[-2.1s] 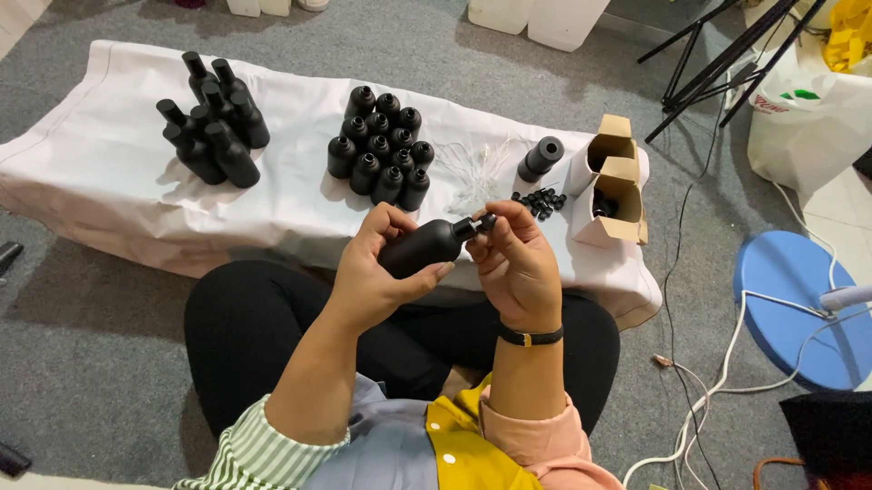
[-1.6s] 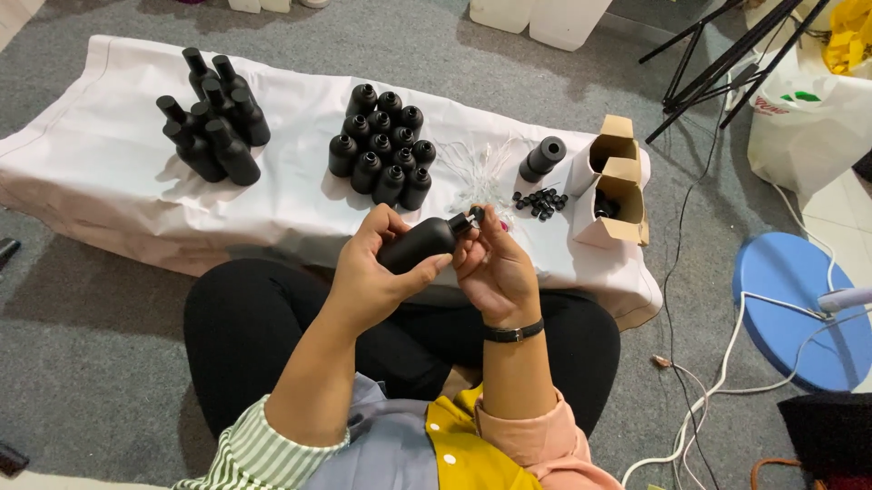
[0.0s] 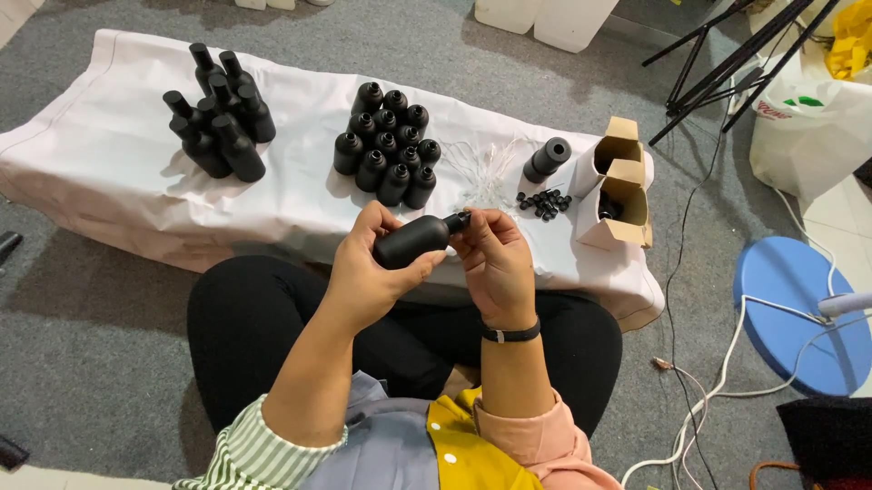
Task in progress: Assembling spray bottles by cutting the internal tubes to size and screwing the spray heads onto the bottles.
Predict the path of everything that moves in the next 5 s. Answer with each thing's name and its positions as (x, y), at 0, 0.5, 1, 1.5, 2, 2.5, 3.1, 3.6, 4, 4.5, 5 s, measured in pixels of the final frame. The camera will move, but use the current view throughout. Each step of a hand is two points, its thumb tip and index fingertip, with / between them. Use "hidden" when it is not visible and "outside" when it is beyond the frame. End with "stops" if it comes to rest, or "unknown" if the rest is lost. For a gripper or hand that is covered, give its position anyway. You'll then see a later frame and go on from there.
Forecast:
matte black bottle: (411, 241) (418, 247) (426, 251) (431, 263) (427, 260) (421, 260) (434, 248) (470, 238) (464, 267) (461, 289) (470, 275)
black spray head: (459, 220) (467, 229) (468, 231) (457, 237) (445, 228) (438, 230) (454, 215) (497, 198) (471, 227) (469, 240) (478, 231)
left hand: (439, 256)/(401, 234) (446, 260)/(413, 245) (441, 251)/(422, 250) (425, 253)/(432, 255) (409, 240)/(443, 261) (399, 240)/(438, 258) (403, 227)/(445, 257) (454, 224)/(429, 205) (482, 213)/(478, 201) (467, 211)/(476, 221) (493, 215)/(482, 210)
right hand: (481, 211)/(472, 215) (487, 220)/(486, 223) (481, 221)/(481, 222) (468, 224)/(472, 230) (408, 258)/(453, 220) (399, 255)/(445, 225) (419, 247)/(467, 196) (470, 247)/(518, 188) (464, 272)/(506, 209) (482, 275)/(485, 207) (477, 267)/(510, 209)

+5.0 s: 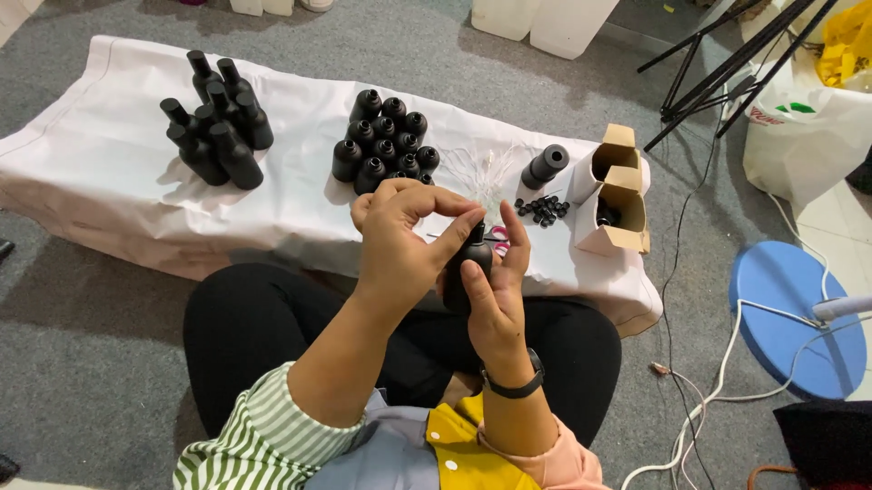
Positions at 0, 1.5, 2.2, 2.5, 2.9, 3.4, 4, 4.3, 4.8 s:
matte black bottle: (467, 274) (474, 287) (473, 287) (474, 286) (476, 285) (482, 295) (488, 248) (456, 241) (437, 237)
black spray head: (476, 230) (472, 239) (468, 241) (471, 240) (476, 232) (481, 248) (505, 201) (452, 193) (456, 186)
left hand: (490, 214)/(479, 209) (482, 227)/(466, 227) (471, 219)/(458, 222) (470, 220)/(465, 221) (474, 220)/(479, 214) (466, 219)/(468, 240) (488, 263)/(474, 191) (470, 260)/(475, 200) (415, 216)/(474, 223)
right hand: (475, 266)/(507, 209) (488, 286)/(463, 247) (505, 266)/(454, 250) (505, 268)/(452, 243) (509, 267)/(453, 251) (520, 269)/(458, 258) (508, 275)/(517, 213) (492, 275)/(505, 218) (639, 200)/(642, 190)

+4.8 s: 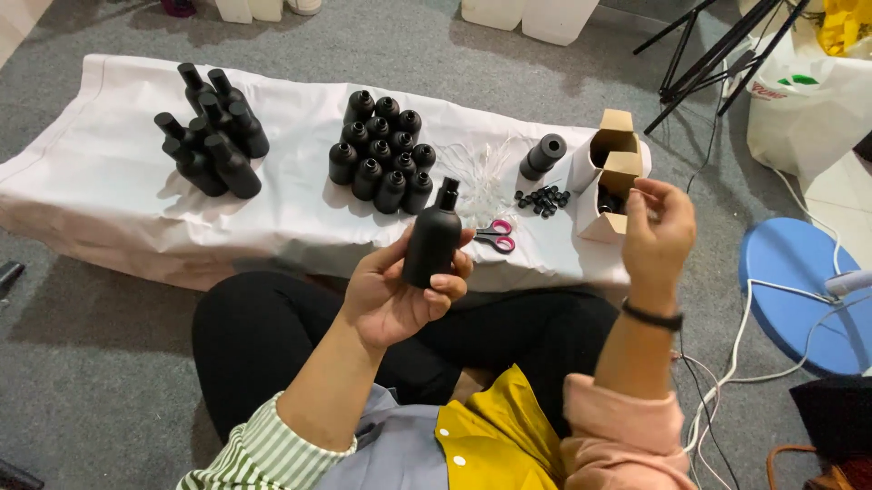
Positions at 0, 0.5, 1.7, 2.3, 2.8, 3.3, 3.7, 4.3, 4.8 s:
matte black bottle: (432, 246) (438, 249) (423, 238) (427, 206) (420, 160) (394, 155) (402, 156) (415, 169) (421, 175)
black spray head: (448, 193) (466, 209) (447, 206) (450, 176) (462, 148) (450, 147) (461, 148) hidden hidden
black bottle cap: hidden hidden hidden hidden (545, 165) (516, 151) (505, 150) (493, 161) (490, 172)
left hand: (408, 226)/(468, 230) (412, 225)/(450, 235) (401, 214)/(436, 227) (408, 197)/(440, 184) (412, 168)/(418, 141) (404, 175)/(386, 132) (410, 180)/(389, 133) (421, 189)/(404, 146) (423, 188)/(413, 155)
right hand: (636, 196)/(639, 185) (604, 212)/(599, 200) (620, 202)/(612, 190) (641, 179)/(632, 174) (564, 158)/(550, 144) (516, 161)/(519, 133) (508, 162)/(513, 129) (496, 175)/(500, 144) (492, 179)/(494, 159)

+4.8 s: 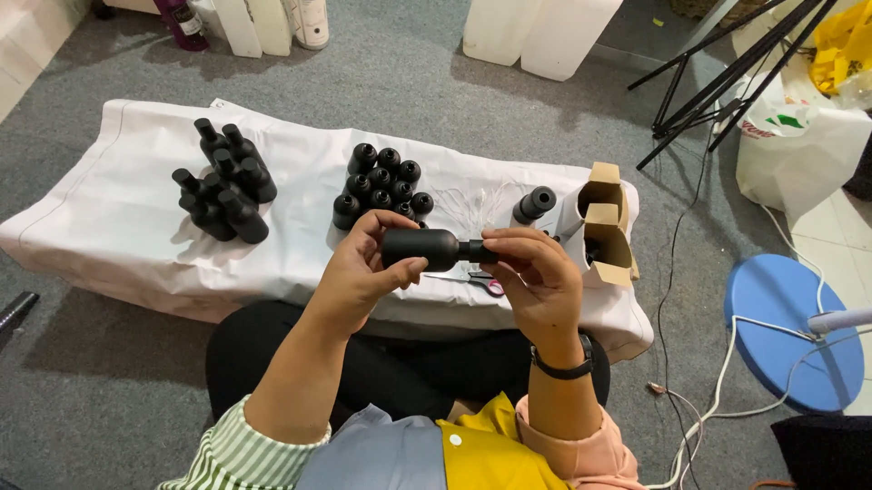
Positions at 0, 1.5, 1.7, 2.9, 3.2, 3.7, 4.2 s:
matte black bottle: (420, 249) (428, 268) (427, 270) (469, 284) stops
black bottle cap: (484, 252) (491, 275) (487, 276) (485, 232) (459, 236) stops
left hand: (421, 263)/(413, 228) (431, 282)/(419, 253) (428, 284)/(416, 255) (404, 237)/(428, 234) (452, 239)/(459, 207) (471, 242)/(474, 214) (455, 228)/(474, 222)
right hand: (485, 257)/(487, 242) (490, 279)/(493, 258) (484, 281)/(487, 261) (483, 281)/(475, 265) (452, 298)/(473, 261) (456, 297)/(485, 268) (448, 296)/(480, 272)

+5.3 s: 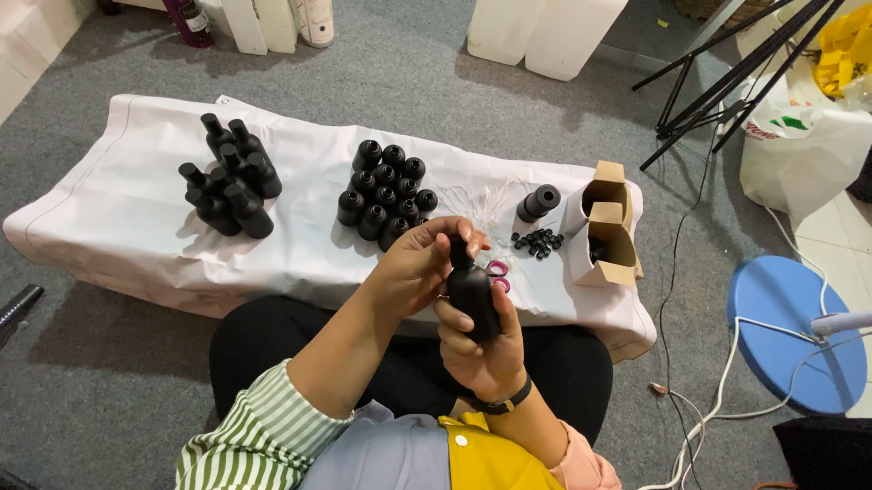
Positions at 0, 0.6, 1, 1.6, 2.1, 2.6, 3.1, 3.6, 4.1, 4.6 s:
matte black bottle: (473, 302) (468, 288) (466, 292) (463, 303) (462, 304) (457, 283) (450, 291) (447, 301) (465, 282) (463, 295)
black bottle cap: (459, 252) (455, 245) (456, 254) (454, 260) (450, 258) (433, 245) (438, 243) (443, 241) (448, 239) (451, 248)
left hand: (444, 230)/(466, 236) (443, 226)/(475, 236) (451, 236)/(461, 259) (451, 241)/(459, 265) (442, 240)/(456, 262) (411, 175)/(433, 183) (410, 171)/(409, 220) (410, 178)/(403, 221) (428, 220)/(472, 231) (432, 236)/(466, 258)
right hand: (503, 288)/(450, 285) (441, 292)/(479, 268) (449, 298)/(472, 275) (474, 297)/(461, 278) (492, 288)/(439, 288) (428, 293)/(461, 258) (430, 300)/(457, 270) (452, 298)/(448, 281) (449, 289)/(474, 270) (461, 295)/(471, 276)

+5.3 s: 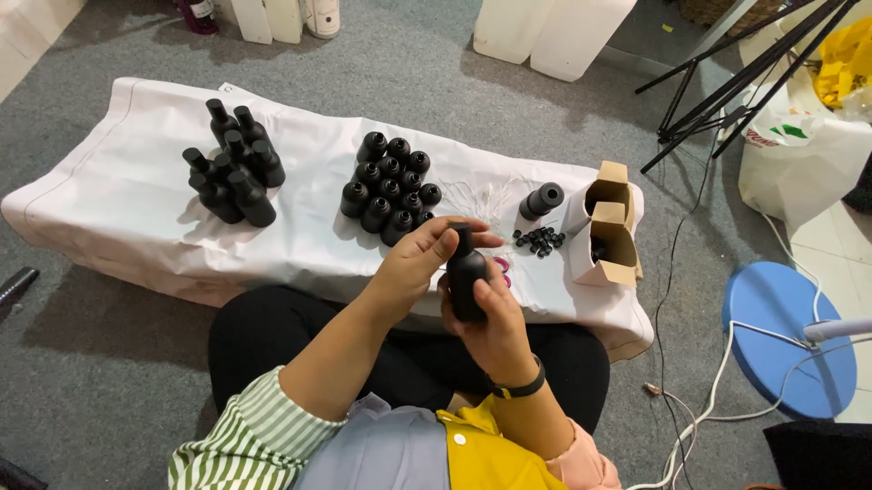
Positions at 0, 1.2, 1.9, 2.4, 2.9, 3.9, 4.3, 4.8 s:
matte black bottle: (469, 284) (463, 291) (462, 295) (466, 299) (430, 301) (380, 240) (306, 206) (284, 190)
black bottle cap: (462, 237) (457, 240) (453, 247) (454, 250) (413, 257) (390, 216) (309, 189) (280, 172)
left hand: (453, 230)/(482, 229) (458, 252)/(468, 230) (463, 240)/(473, 259) (460, 246)/(473, 262) (433, 262)/(446, 242) (303, 227)/(281, 212) (293, 225)/(261, 209) (294, 228)/(254, 204)
right hand: (484, 280)/(466, 258) (489, 280)/(456, 260) (479, 291)/(456, 267) (489, 273)/(441, 288) (450, 291)/(427, 273) (371, 249)/(383, 216) (299, 216)/(306, 183) (282, 203)/(284, 170)

